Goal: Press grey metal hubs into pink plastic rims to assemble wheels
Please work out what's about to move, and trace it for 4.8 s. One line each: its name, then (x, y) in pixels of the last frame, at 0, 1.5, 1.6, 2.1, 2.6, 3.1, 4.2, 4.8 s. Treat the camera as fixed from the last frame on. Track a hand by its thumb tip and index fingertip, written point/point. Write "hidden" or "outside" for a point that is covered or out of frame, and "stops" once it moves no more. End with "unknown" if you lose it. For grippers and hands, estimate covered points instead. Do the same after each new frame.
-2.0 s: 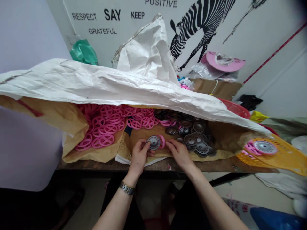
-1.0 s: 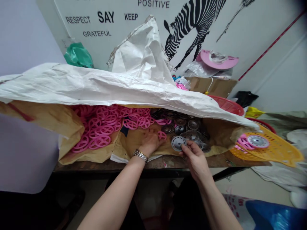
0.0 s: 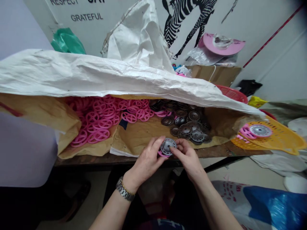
grey metal hub: (168, 146) (174, 164) (177, 167) hidden hidden hidden hidden hidden
pink plastic rim: (164, 151) (175, 161) (179, 164) hidden hidden hidden hidden hidden
pink plastic rim: hidden hidden hidden hidden hidden (154, 133) (164, 135) (158, 141)
left hand: (166, 155)/(166, 137) (175, 167)/(177, 158) (179, 171)/(182, 161) (161, 137)/(159, 128) (145, 119)/(147, 116) (154, 138)/(157, 136) (155, 139)/(155, 135) (158, 139)/(156, 138)
right hand: (170, 146)/(173, 145) (176, 159)/(174, 161) (179, 161)/(177, 165) unknown

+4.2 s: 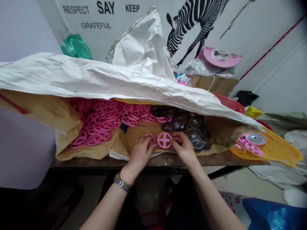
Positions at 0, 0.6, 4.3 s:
pink plastic rim: (165, 141) (158, 147) (136, 138)
grey metal hub: hidden (183, 138) (136, 139)
left hand: (155, 144)/(155, 140) (159, 144)/(156, 143) (134, 139)/(132, 134)
right hand: (169, 140)/(170, 137) (183, 137)/(186, 132) (170, 125)/(170, 123)

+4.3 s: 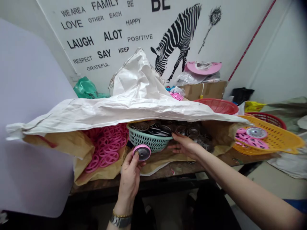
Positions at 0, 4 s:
pink plastic rim: (141, 152) (135, 180)
grey metal hub: (142, 153) (135, 181)
left hand: (140, 153)/(138, 150) (127, 181)/(135, 168)

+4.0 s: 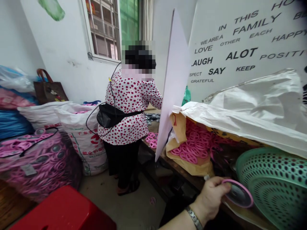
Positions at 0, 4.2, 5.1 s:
pink plastic rim: (237, 193) outside (246, 226)
grey metal hub: (237, 194) outside (246, 227)
green plastic basket: hidden (249, 117) (252, 109)
left hand: (235, 186)/(236, 184) outside (255, 229)/(244, 226)

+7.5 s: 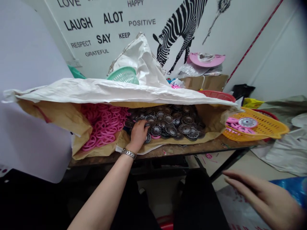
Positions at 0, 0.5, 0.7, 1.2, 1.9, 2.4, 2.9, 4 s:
pink plastic rim: (156, 136) (156, 136) (156, 136) (157, 137) (152, 124) (151, 129) (155, 137) (175, 170)
grey metal hub: hidden (171, 154) (174, 164) (179, 177) (176, 179) (180, 165) (177, 154) (175, 172)
left hand: (147, 126)/(149, 123) (164, 146)/(165, 146) (153, 139)/(155, 140) (160, 137)/(156, 140) (149, 123)/(148, 125) (147, 127)/(146, 128) (151, 135)/(151, 137) (170, 168)/(171, 171)

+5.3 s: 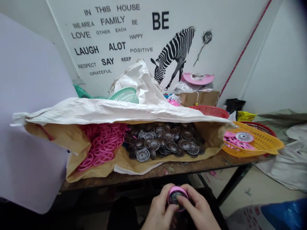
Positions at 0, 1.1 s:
pink plastic rim: (177, 197) (179, 212)
grey metal hub: (177, 199) (179, 216)
right hand: (177, 196)/(175, 198) (179, 218)/(179, 217)

